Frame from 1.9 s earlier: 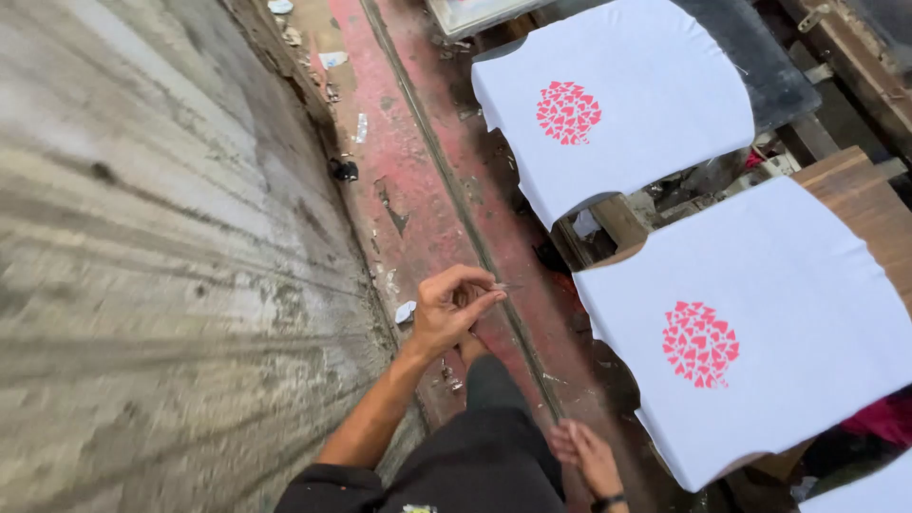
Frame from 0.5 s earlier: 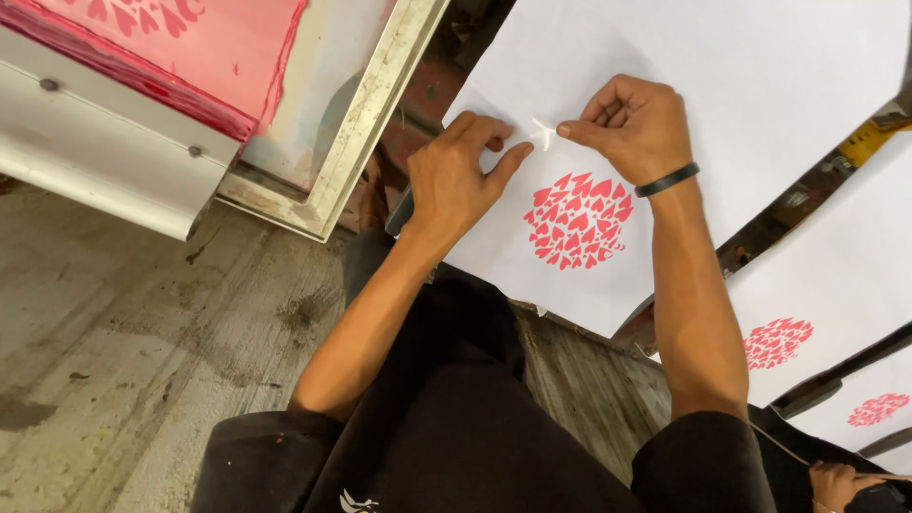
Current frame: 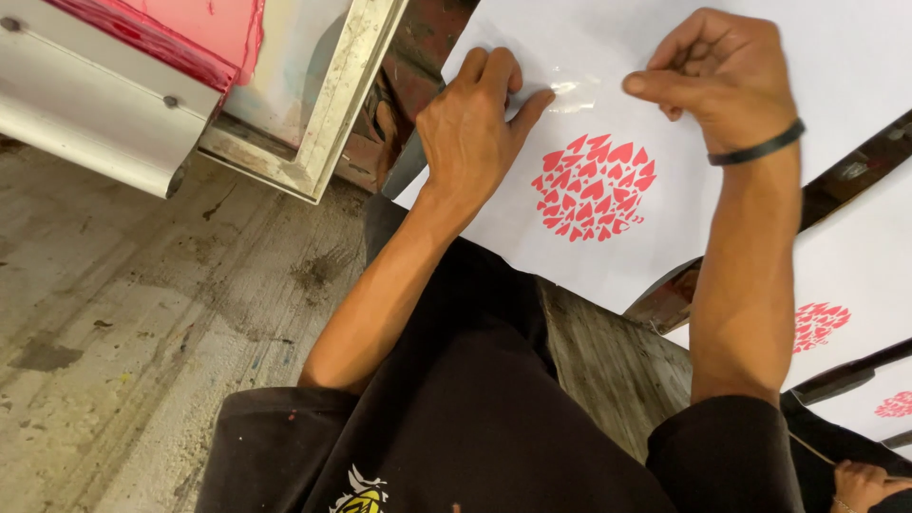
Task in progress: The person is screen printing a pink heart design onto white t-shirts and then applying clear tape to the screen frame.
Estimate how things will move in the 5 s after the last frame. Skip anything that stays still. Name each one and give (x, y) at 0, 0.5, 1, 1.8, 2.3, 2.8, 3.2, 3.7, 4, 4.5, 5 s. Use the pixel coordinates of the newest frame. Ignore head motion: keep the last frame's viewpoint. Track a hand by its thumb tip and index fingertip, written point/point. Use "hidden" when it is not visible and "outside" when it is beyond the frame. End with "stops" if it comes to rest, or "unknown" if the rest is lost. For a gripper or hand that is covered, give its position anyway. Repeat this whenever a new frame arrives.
metal screen printing frame: (249, 71) (249, 71) (249, 71) (249, 71) (249, 71) (249, 71) (249, 71) (249, 71) outside outside outside
piece of clear tape: (571, 94) (578, 99) (576, 91) (584, 96) (584, 80) (580, 79) (603, 66) (603, 66) (603, 66) (603, 66) hidden
left hand: (545, 91)/(505, 93) (547, 97)/(500, 94) (544, 96)/(501, 91) (534, 103)/(499, 97) (538, 96)/(497, 103) (538, 98)/(501, 101) (543, 100)/(502, 105) (342, 304)/(374, 310) outside outside (323, 44)/(298, 99)
right hand: (624, 83)/(660, 72) (697, 386)/(622, 437) (599, 67)/(640, 81) (594, 68)/(655, 76) (613, 57)/(651, 67) unknown

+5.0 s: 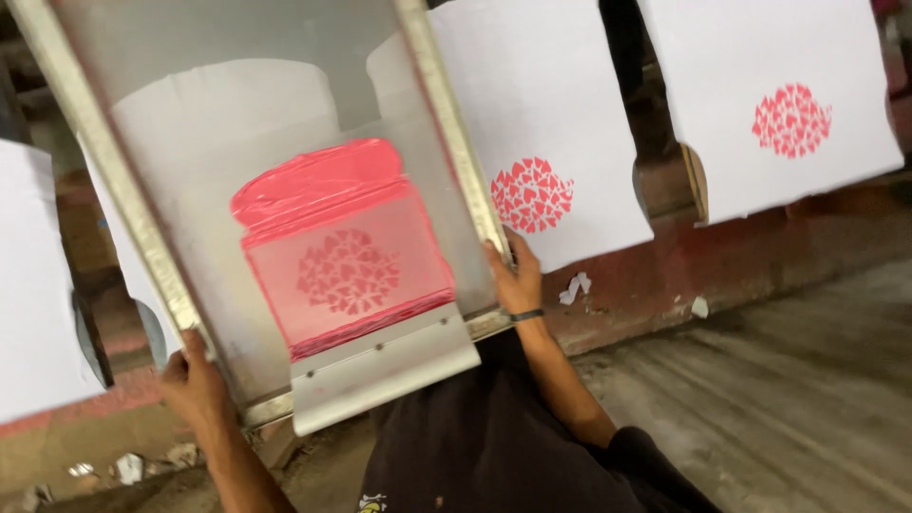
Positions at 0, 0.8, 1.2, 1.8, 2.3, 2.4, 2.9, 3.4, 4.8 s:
metal screen printing frame: (285, 164) (345, 172) (344, 169) (344, 162) (345, 171) (341, 161) (348, 165) (331, 170) (333, 162)
metal-handled squeegee: (382, 368) (382, 368) (382, 368) (382, 368) (382, 368) (382, 368) (382, 368) (382, 368) (346, 193)
left hand: (190, 333)/(203, 367) (243, 302)/(247, 341) (234, 284)/(243, 316) (240, 253)/(240, 274) (218, 205)/(228, 234) (208, 209)/(225, 229) (248, 272)/(256, 290) (236, 289)/(223, 294) (300, 216)/(301, 211)
right hand: (489, 248)/(500, 230) (509, 233)/(520, 225) (500, 228)/(505, 213) (489, 209)/(498, 190) (482, 185)/(490, 166) (482, 185)/(486, 168) (483, 197)/(498, 178) (449, 283)/(458, 234) (422, 196)/(412, 183)

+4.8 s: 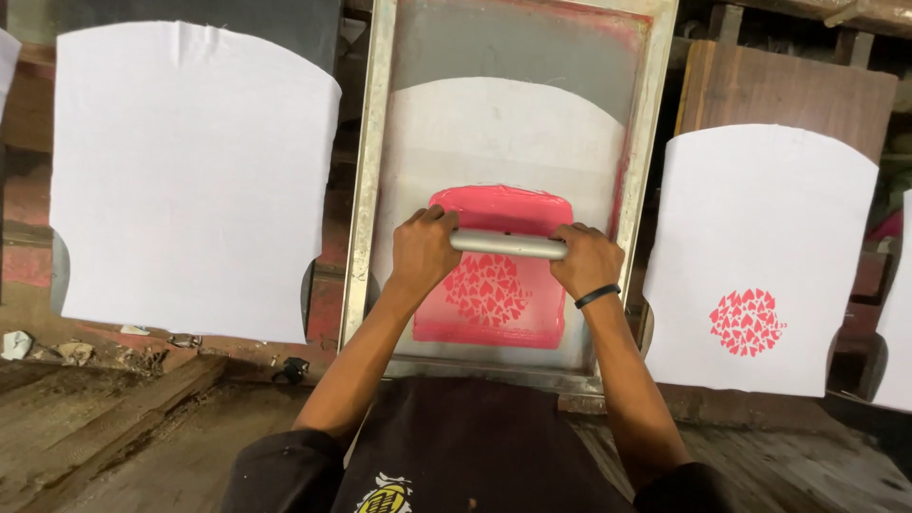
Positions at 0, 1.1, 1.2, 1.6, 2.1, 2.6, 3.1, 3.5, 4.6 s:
metal screen printing frame: (506, 178) (506, 178) (506, 178) (506, 178) (506, 178) (493, 213) (420, 204) (424, 194) (427, 189)
metal-handled squeegee: (506, 242) (519, 242) (516, 261) (506, 335) (517, 297) (618, 231) (555, 236) (525, 224) (466, 212)
left hand: (447, 241)/(451, 238) (450, 241)/(455, 238) (446, 261)/(454, 257) (438, 334)/(449, 328) (459, 328)/(415, 267) (372, 266)/(361, 278) (274, 261)/(268, 265) (285, 252)/(278, 269) (408, 223)/(405, 198)
right hand: (558, 261)/(553, 245) (566, 259)/(564, 244) (563, 277)/(563, 263) (557, 342)/(548, 329) (552, 337)/(574, 327) (603, 278)/(616, 274) (521, 272)/(558, 267) (520, 278)/(569, 257) (500, 229)/(508, 213)

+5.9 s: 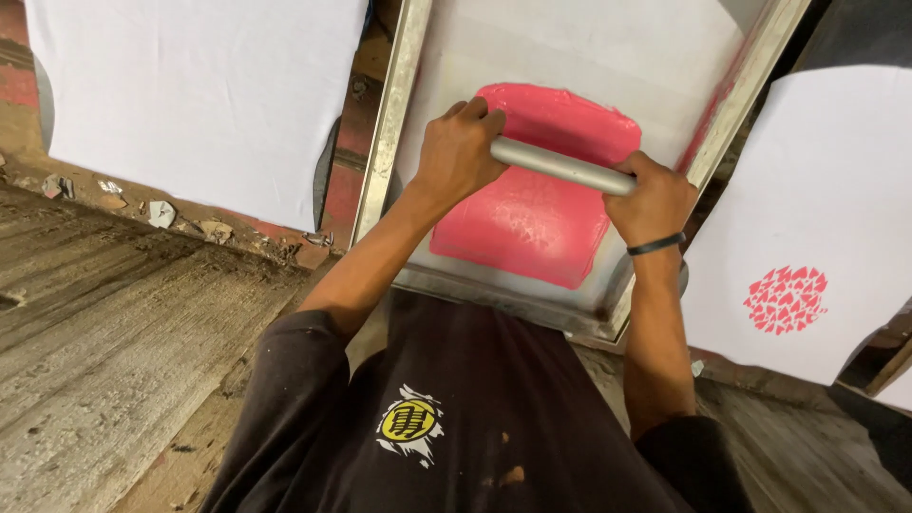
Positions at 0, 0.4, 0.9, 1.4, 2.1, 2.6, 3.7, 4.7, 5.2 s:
metal screen printing frame: (563, 121) (563, 121) (563, 121) (547, 142) (490, 125) (474, 83) (509, 108) stops
metal-handled squeegee: (563, 161) (542, 213) (519, 271) (606, 197) (633, 173) (576, 138) (474, 266) (521, 155) (484, 235)
left hand: (498, 160)/(491, 145) (477, 201)/(475, 196) (457, 260)/(459, 261) (417, 186)/(373, 148) (292, 144)/(286, 166) (292, 121)/(289, 139) (413, 255)/(415, 251) (454, 142)/(444, 129) (422, 224)/(419, 226)
right hand: (604, 197)/(620, 181) (596, 235)/(598, 224) (570, 280)/(570, 278) (608, 251)/(633, 240) (589, 235)/(650, 218) (564, 205)/(594, 194) (520, 276)/(526, 273) (570, 178)/(581, 167) (542, 249)/(537, 245)

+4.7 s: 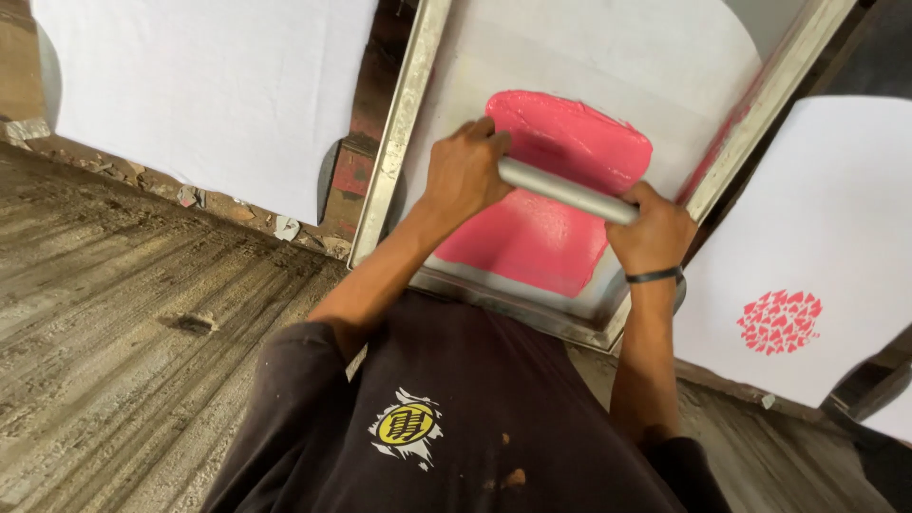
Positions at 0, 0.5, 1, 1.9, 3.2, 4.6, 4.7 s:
metal screen printing frame: (570, 128) (570, 128) (570, 128) (498, 102) (507, 91) (563, 129) (560, 119)
metal-handled squeegee: (567, 188) (525, 264) (531, 253) (601, 174) (497, 176) (654, 211) (656, 197)
left hand: (504, 172)/(496, 160) (466, 249)/(464, 252) (479, 272)/(447, 211) (312, 142)/(311, 160) (407, 182)/(360, 93) (389, 154)/(369, 158) (389, 149)/(371, 151)
right hand: (611, 210)/(623, 202) (578, 279)/(575, 275) (564, 288)/(595, 290) (582, 246)/(611, 232) (528, 226)/(548, 219) (625, 249)/(658, 240) (629, 233)/(660, 223)

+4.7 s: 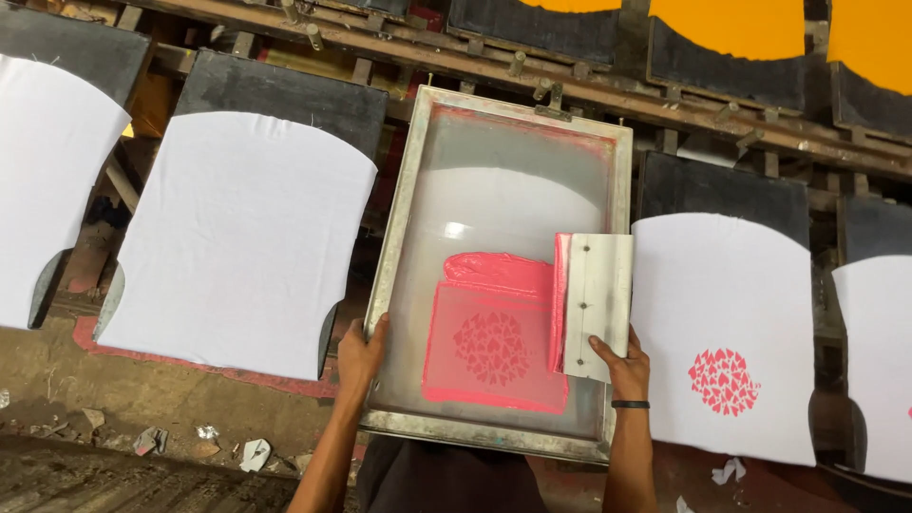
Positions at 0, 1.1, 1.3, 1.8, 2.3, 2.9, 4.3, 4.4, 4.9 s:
metal screen printing frame: (506, 268) (505, 276) (505, 276) (505, 276) (505, 276) (505, 276) (437, 254) (442, 249) (454, 249)
metal-handled squeegee: (591, 306) (501, 402) (510, 357) (507, 399) (512, 328) (504, 391) (518, 290) (513, 286) (540, 284)
left hand: (388, 313)/(370, 324) (446, 398)/(446, 397) (454, 365)/(456, 345) (452, 401)/(454, 390) (460, 324)/(457, 318) (448, 386)/(451, 389) (314, 309)/(303, 336) (315, 303)/(299, 338) (331, 299)/(322, 311)
right hand: (583, 335)/(604, 327) (544, 403)/(544, 400) (557, 365)/(558, 355) (552, 394)/(550, 393) (558, 335)/(556, 326) (554, 394)/(547, 389) (530, 342)/(549, 328) (526, 332)/(538, 323) (537, 321)/(556, 307)

